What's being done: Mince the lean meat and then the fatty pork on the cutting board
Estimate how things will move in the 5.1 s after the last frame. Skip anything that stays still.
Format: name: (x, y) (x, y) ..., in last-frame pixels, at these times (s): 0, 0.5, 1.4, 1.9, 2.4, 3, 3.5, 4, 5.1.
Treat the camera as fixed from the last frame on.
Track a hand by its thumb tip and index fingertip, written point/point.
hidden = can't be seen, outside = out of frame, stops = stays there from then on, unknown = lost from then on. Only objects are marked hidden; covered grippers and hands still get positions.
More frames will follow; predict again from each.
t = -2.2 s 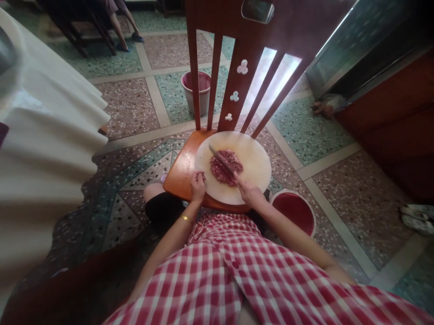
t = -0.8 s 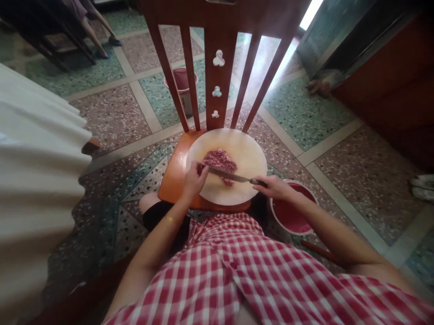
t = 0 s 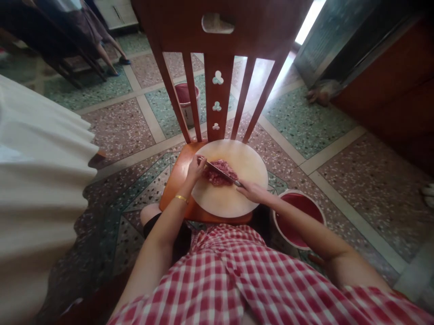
steel cleaver: (222, 172) (213, 172) (205, 167) (201, 173) (208, 185) (202, 174) (207, 191) (206, 181) (219, 171)
left hand: (205, 158)/(203, 158) (203, 189)/(206, 189) (201, 191)/(204, 191) (199, 192)/(203, 192) (200, 192)/(203, 192) (200, 192)/(203, 193) (200, 192)/(203, 193) (200, 192)/(203, 193) (201, 188)/(204, 190)
right hand: (238, 189)/(234, 183) (228, 191)/(224, 177) (223, 197)/(219, 180) (221, 203)/(218, 188) (223, 207)/(219, 192) (223, 208)/(219, 191) (224, 211)/(218, 197) (224, 209)/(220, 194) (232, 194)/(229, 180)

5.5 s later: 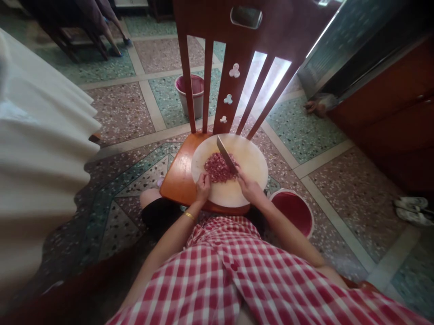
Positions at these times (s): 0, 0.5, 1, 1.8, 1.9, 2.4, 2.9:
steel cleaver: (227, 156) (227, 146) (229, 163) (223, 163) (225, 151) (222, 144) (227, 164)

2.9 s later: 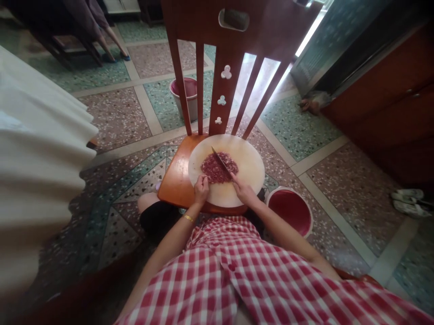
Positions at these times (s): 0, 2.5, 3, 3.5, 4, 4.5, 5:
steel cleaver: (223, 164) (222, 147) (219, 138) (227, 148) (233, 156) (227, 151) (223, 172)

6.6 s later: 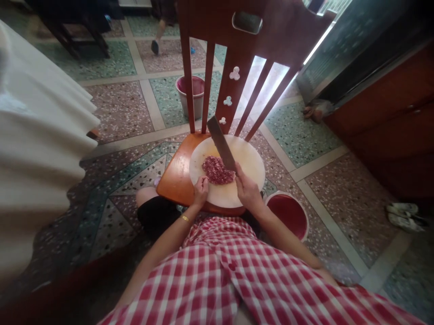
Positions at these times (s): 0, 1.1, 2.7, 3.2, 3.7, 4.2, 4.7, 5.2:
steel cleaver: (222, 145) (235, 146) hidden (206, 168) (215, 166) (231, 164) (230, 167) (238, 165)
right hand: (234, 182)/(234, 166) (244, 177)/(244, 163) unknown

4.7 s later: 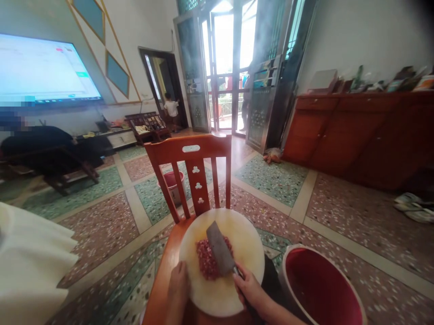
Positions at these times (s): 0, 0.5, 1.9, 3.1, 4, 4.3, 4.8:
steel cleaver: (221, 249) (227, 242) (203, 236) (221, 253) (214, 263) (206, 233) (208, 262)
pile of minced red meat: (210, 258) (210, 258) (210, 258) (220, 253) (212, 263) stops
left hand: (183, 276)/(189, 267) (197, 262)/(200, 253) (186, 252)/(180, 245) (205, 260)/(207, 256) (189, 273)/(193, 267) (195, 274)/(200, 271) (196, 277)/(201, 276)
right hand: (232, 274)/(232, 261) (239, 262)/(236, 254) (222, 227)/(216, 227) (234, 243)/(235, 244) (241, 292)/(231, 270) (238, 283)/(228, 260) (236, 289)/(226, 268)

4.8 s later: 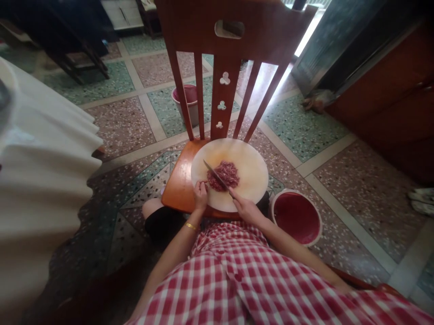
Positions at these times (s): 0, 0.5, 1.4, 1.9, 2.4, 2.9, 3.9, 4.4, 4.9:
steel cleaver: (217, 177) (219, 177) (224, 158) (228, 159) (227, 174) (225, 163) (227, 170) (231, 160) (232, 150)
right hand: (237, 201)/(232, 186) (238, 200)/(232, 187) (245, 196)/(240, 181) (245, 194)/(242, 180) (242, 195)/(238, 182) (245, 195)/(241, 180) (242, 191)/(239, 179) (247, 189)/(244, 176) (247, 189)/(245, 175)

